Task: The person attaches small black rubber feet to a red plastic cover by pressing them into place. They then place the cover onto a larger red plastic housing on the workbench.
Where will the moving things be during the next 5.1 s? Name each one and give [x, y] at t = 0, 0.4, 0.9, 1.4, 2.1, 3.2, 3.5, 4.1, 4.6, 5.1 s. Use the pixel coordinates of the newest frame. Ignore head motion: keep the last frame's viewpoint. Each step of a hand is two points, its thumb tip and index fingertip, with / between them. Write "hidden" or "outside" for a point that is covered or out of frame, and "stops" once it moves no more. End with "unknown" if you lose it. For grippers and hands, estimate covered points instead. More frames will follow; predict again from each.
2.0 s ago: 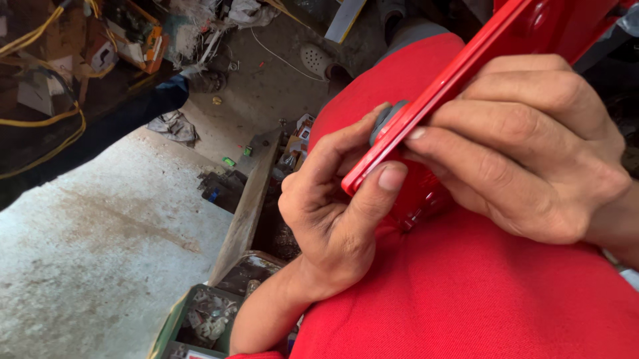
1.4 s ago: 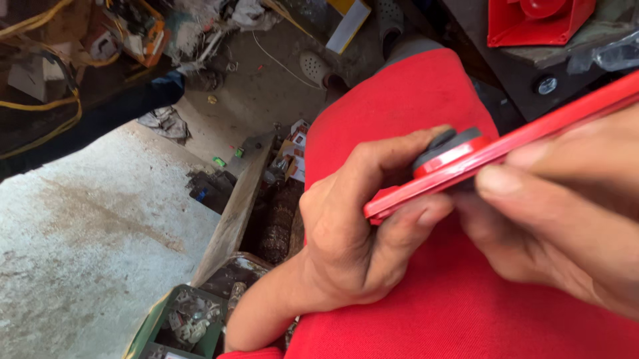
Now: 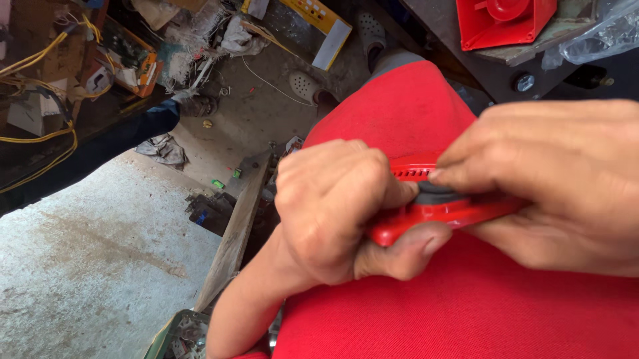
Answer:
red plastic cover with vent: [449, 204] [518, 186] [517, 160] [520, 165] [519, 167] [527, 169] [521, 167] [526, 166] [490, 137] [484, 124]
black rubber foot: [435, 191] [442, 120] [421, 77] [416, 78] [413, 78] [412, 87] [410, 90] [420, 96] [430, 109] [442, 109]
left hand: [459, 237]/[393, 201] [423, 78]/[395, 128] [442, 97]/[406, 42] [418, 82]/[425, 37] [458, 82]/[418, 38] [421, 89]/[429, 61] [439, 99]/[422, 69] [421, 105]/[421, 55] [428, 138]/[416, 99] [429, 144]/[420, 109]
right hand: [448, 226]/[451, 181] [460, 147]/[449, 115] [443, 98]/[439, 84] [436, 101]/[435, 91] [437, 97]/[430, 83] [429, 109]/[433, 79] [429, 108]/[436, 70] [438, 115]/[433, 87] [458, 144]/[451, 108] [466, 144]/[451, 100]

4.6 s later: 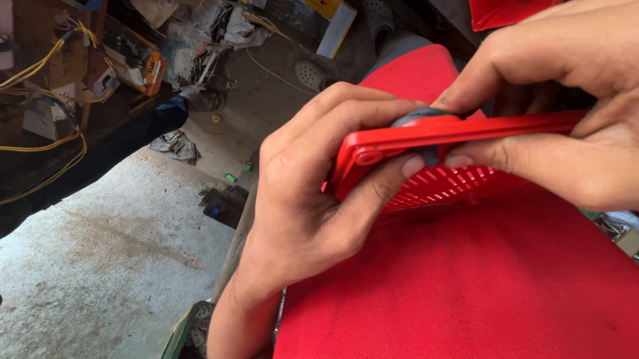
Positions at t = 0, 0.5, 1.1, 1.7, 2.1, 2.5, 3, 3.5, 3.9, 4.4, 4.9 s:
red plastic cover with vent: [489, 150] [481, 138] [514, 158] [514, 158] [508, 170] [517, 102] [373, 116] [327, 148] [311, 152] [297, 150] [256, 123]
black rubber foot: [421, 119] [434, 120] [476, 156] [479, 152] [477, 156] [469, 218] [431, 234] [399, 232] [380, 227] [396, 219] [414, 224]
left hand: [417, 156]/[400, 116] [420, 162]/[405, 128] [424, 187]/[436, 144] [424, 189]/[438, 141] [432, 210]/[440, 150] [430, 228]/[433, 219] [383, 243]/[393, 244] [371, 287]/[362, 249] [364, 276]/[353, 247] [331, 253]/[319, 224] [304, 258]/[296, 224]
right hand: [456, 151]/[446, 113] [463, 155]/[445, 108] [489, 210]/[470, 140] [510, 223]/[477, 132] [503, 215]/[471, 126] [495, 207]/[478, 179] [427, 217]/[431, 191] [407, 220]/[415, 198] [394, 238]/[398, 224] [401, 243]/[414, 214] [403, 221]/[416, 197]

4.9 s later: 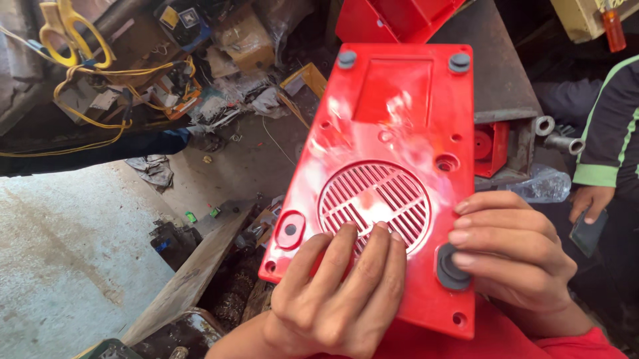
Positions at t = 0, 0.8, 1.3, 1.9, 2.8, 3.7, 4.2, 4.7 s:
red plastic cover with vent: [384, 160] [434, 198] [499, 190] [469, 204] [445, 192] [407, 316] [446, 354] outside
black rubber foot: [452, 266] [378, 271] [366, 254] [400, 263] [400, 259] [251, 211] [302, 209] [310, 230]
left hand: [385, 256]/[393, 232] [353, 264]/[354, 241] [368, 252]/[370, 231] [361, 272]/[392, 254] [355, 279]/[382, 273] [206, 204]/[221, 196] [280, 218]/[268, 178] [282, 283]/[340, 200]
right hand: [441, 263]/[464, 249] [424, 248]/[422, 226] [430, 247]/[421, 245] [431, 250]/[420, 237] [426, 247]/[423, 236] [464, 307]/[451, 291] [340, 218]/[307, 214] [365, 228]/[310, 230]

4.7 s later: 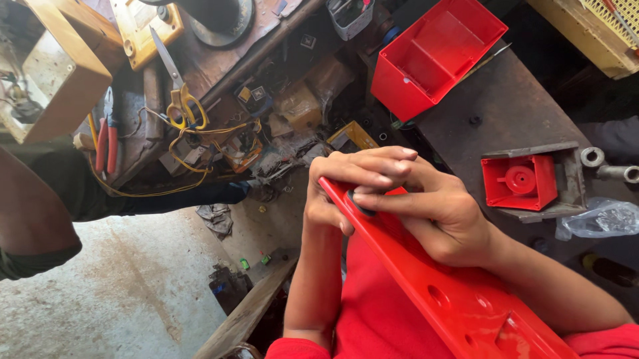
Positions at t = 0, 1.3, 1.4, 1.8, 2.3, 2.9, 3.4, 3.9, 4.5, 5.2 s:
red plastic cover with vent: [454, 289] [459, 286] [459, 279] [484, 142] [483, 132] [488, 140] [479, 139] [481, 133] [406, 166] [395, 184]
black rubber foot: [361, 202] [373, 196] [369, 190] [348, 154] [367, 146] hidden hidden hidden hidden [348, 215]
left hand: [344, 234]/[381, 181] [351, 207]/[378, 187] [349, 196]/[372, 178] [337, 146]/[350, 141] [354, 149]/[364, 144] [359, 155]/[363, 150] [355, 159]/[358, 150] [359, 155]/[363, 152] [349, 195]/[351, 188] [390, 243]/[398, 207]
right hand: [398, 208]/[363, 200] [419, 196]/[411, 188] [423, 193]/[415, 187] [492, 203]/[498, 179] [494, 179]/[505, 148] [474, 193]/[484, 174] [468, 186]/[478, 181] [474, 181]/[485, 159] [411, 206]/[416, 167] [422, 179]/[416, 183]

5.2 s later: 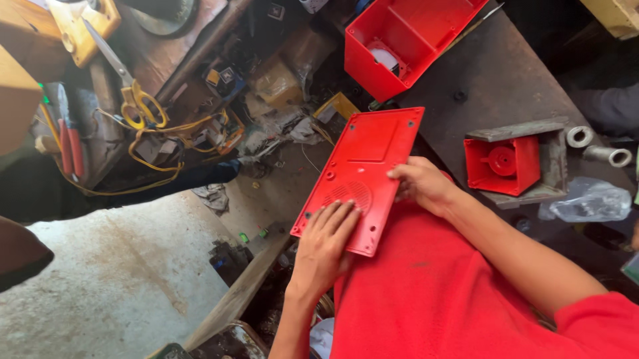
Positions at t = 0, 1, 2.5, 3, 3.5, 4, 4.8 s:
red plastic cover with vent: [359, 177] [315, 213] [301, 237] [313, 227] [312, 227] [314, 234] [325, 259]
black rubber foot: [309, 214] hidden [267, 299] hidden hidden hidden hidden
black rubber foot: [459, 97] [449, 103] [352, 198] [254, 280] [271, 269] [274, 272] [266, 300]
left hand: [351, 245]/[357, 208] [286, 245]/[281, 240] [260, 254]/[256, 239] [295, 266]/[285, 246] [304, 270]/[291, 248] [308, 275]/[292, 252] [315, 298]/[307, 269]
right hand: [391, 168]/[385, 173] [450, 97]/[460, 88] [375, 194]/[372, 174] [314, 256]/[311, 237] [324, 250]/[327, 237] [324, 251]/[326, 243] [337, 291]/[328, 254]

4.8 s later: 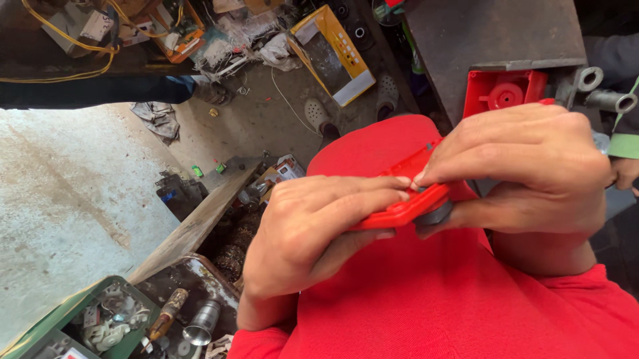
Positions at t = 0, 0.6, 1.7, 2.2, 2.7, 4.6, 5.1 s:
red plastic cover with vent: [424, 175] [437, 156] [439, 167] [433, 172] [429, 162] [411, 164] [415, 178]
black rubber foot: hidden hidden hidden hidden hidden [287, 227] [301, 230]
black rubber foot: [433, 212] [428, 204] [416, 215] [416, 211] [421, 179] hidden hidden
left hand: [399, 234]/[401, 186] [415, 213]/[406, 184] [426, 232]/[407, 194] [418, 230]/[408, 185] [412, 180]/[406, 148] unknown
right hand: [432, 226]/[432, 166] [431, 219]/[425, 170] [420, 221]/[428, 182] [423, 216]/[435, 180] [414, 184]/[432, 146] [459, 285]/[476, 292] [463, 288]/[469, 297]

